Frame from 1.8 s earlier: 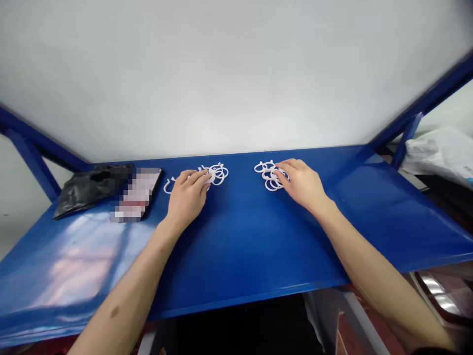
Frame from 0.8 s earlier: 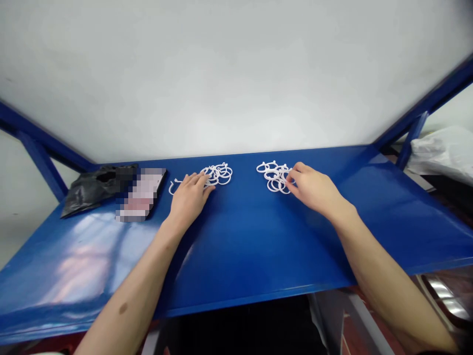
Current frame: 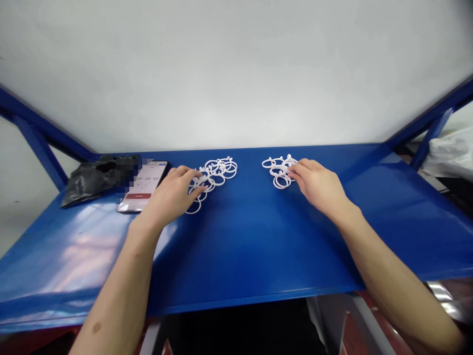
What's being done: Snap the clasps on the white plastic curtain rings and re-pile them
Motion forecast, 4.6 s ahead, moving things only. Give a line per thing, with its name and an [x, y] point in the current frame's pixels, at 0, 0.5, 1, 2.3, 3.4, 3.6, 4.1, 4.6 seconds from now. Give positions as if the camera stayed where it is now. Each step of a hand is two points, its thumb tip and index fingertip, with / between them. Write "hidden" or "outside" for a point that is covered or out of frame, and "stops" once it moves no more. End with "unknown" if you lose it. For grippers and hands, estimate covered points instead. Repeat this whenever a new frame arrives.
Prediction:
bunch of white curtain rings: [282, 178] [281, 178] [280, 179] [259, 192] [254, 195] [259, 195] [257, 193] [244, 194]
left hand: [204, 185]/[202, 176] [216, 191]/[211, 170] [220, 188]/[211, 163] [247, 202]/[240, 198] [224, 186]/[233, 186] [196, 176]/[203, 178] [207, 189]/[213, 191] [211, 194]/[215, 196]
right hand: [290, 173]/[288, 173] [287, 174]/[284, 175] [282, 176]/[280, 178] [263, 196]/[263, 197] [256, 194]/[251, 179] [261, 198]/[262, 189] [262, 202]/[261, 204] [249, 199]/[245, 200]

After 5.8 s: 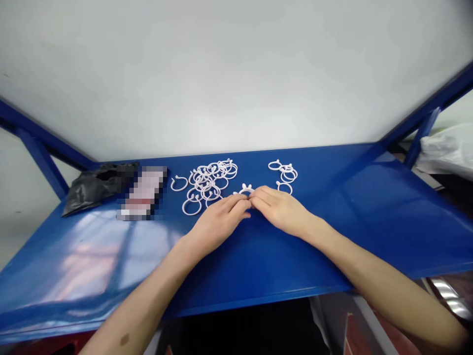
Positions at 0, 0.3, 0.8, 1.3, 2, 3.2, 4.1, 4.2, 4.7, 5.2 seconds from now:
bunch of white curtain rings: [246, 193] [243, 195] [240, 190] [233, 191] stops
white plastic curtain ring: [284, 188] [284, 188] [284, 188] [283, 188] [289, 158] [257, 200] hidden hidden hidden hidden
left hand: [248, 213]/[248, 210] [241, 203]/[240, 213] [239, 201]/[240, 205] [226, 197]/[233, 197] [236, 199]/[239, 196] [247, 211]/[243, 222] [224, 193]/[221, 187] [225, 194]/[223, 189] [228, 198]/[227, 191] [230, 201]/[229, 194]
right hand: [254, 204]/[251, 206] [250, 204]/[250, 209] [249, 202]/[243, 199] [292, 191]/[282, 190] [287, 163]/[285, 162] [258, 208]/[255, 217] [282, 172]/[277, 172] [291, 166]/[288, 162] [291, 180]/[285, 183] [296, 175]/[292, 176]

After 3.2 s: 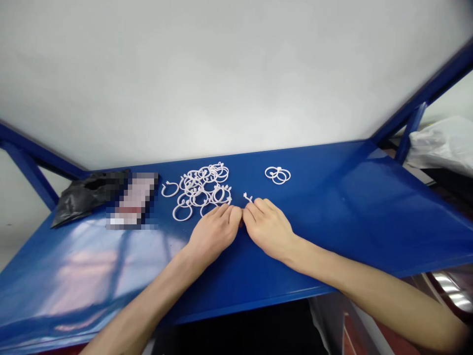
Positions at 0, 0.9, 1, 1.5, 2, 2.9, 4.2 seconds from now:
small bunch of white curtain rings: [278, 175] [275, 171] [281, 171] [278, 176] [284, 172] [237, 204] hidden
left hand: [238, 215]/[235, 225] [215, 196]/[213, 191] [217, 198]/[215, 193] [220, 202]/[219, 195] [222, 205]/[221, 197] [237, 217]/[235, 225] [215, 193]/[219, 186]
right hand: [249, 211]/[247, 220] [273, 174]/[269, 174] [282, 167]/[279, 163] [284, 180]/[278, 184] [289, 176]/[285, 176] [244, 217]/[246, 220] [251, 202]/[251, 186]

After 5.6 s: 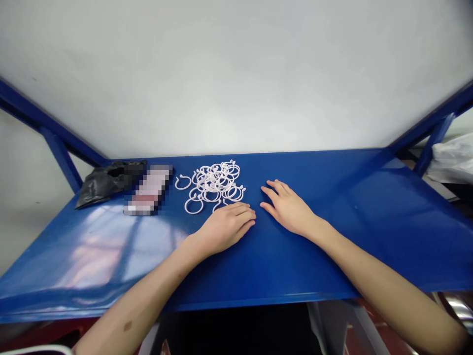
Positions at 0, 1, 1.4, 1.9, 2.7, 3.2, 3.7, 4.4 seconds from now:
white plastic curtain ring: hidden hidden hidden hidden [249, 200] [250, 204] [249, 214] [252, 208]
left hand: [254, 222]/[258, 218] [216, 183]/[214, 176] [194, 172]/[179, 163] [224, 194]/[226, 191] [241, 209]/[251, 208] [245, 202]/[247, 198] [242, 209]/[246, 219] [245, 206]/[247, 203]
right hand: [262, 203]/[263, 188] [262, 204]/[262, 188] [264, 204]/[262, 189] [262, 204]/[262, 189] [255, 210]/[252, 193] [259, 207]/[254, 200] [256, 220]/[249, 222] [256, 206]/[252, 203]

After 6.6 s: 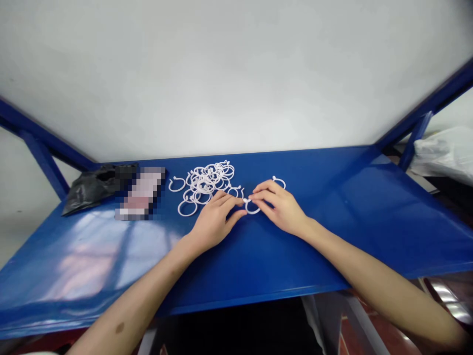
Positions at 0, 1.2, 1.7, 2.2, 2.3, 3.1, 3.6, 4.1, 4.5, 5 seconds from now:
white plastic curtain ring: [252, 205] [273, 184] [273, 184] [273, 184] [273, 184] [273, 184] [273, 184] [273, 184] [273, 184] hidden
white plastic curtain ring: hidden [248, 199] [246, 212] [248, 210] [255, 206] [279, 183] stops
white plastic curtain ring: hidden hidden [230, 194] [230, 194] [230, 194] [248, 208] [249, 206] [246, 212] [247, 212] [261, 196]
left hand: [243, 209]/[245, 205] [237, 208]/[248, 207] [238, 205]/[242, 211] [241, 208]/[243, 212] [242, 206]/[241, 205] [247, 220]/[249, 221] [240, 206]/[241, 203] [238, 209]/[240, 218] [242, 210]/[242, 218] [227, 196]/[226, 189]
right hand: [256, 200]/[249, 200] [255, 203]/[250, 193] [252, 211]/[245, 210] [254, 210]/[245, 209] [259, 199]/[251, 199] [251, 205]/[250, 204] [256, 202]/[254, 200] [252, 214]/[245, 213] [252, 212]/[245, 213] [261, 190]/[258, 188]

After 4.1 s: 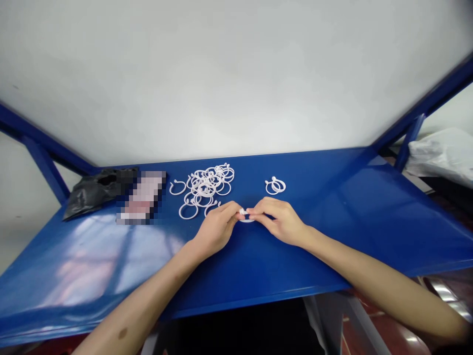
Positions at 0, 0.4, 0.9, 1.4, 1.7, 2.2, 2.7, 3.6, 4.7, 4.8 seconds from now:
white plastic curtain ring: [247, 214] [248, 214] [261, 198] [266, 191] [269, 187] stops
white plastic curtain ring: hidden hidden hidden [239, 199] [248, 206] [247, 203] [245, 215] [269, 186] [262, 188] [262, 188]
white plastic curtain ring: [212, 210] [212, 210] hidden hidden hidden hidden hidden [213, 214] [245, 212] [244, 214]
left hand: [238, 211]/[241, 220] [242, 212]/[242, 220] [227, 199]/[226, 192] [238, 207]/[239, 211] [247, 218]/[246, 219] [238, 203]/[234, 199] [236, 208]/[239, 217] [216, 205]/[220, 202] [238, 206]/[242, 212] [237, 207]/[242, 215]
right hand: [253, 216]/[246, 215] [252, 214]/[246, 215] [261, 192]/[257, 190] [259, 195]/[255, 190] [252, 203]/[249, 200] [252, 206]/[249, 198] [251, 214]/[243, 215] [273, 179]/[269, 171] [251, 213]/[246, 211] [251, 214]/[245, 212]

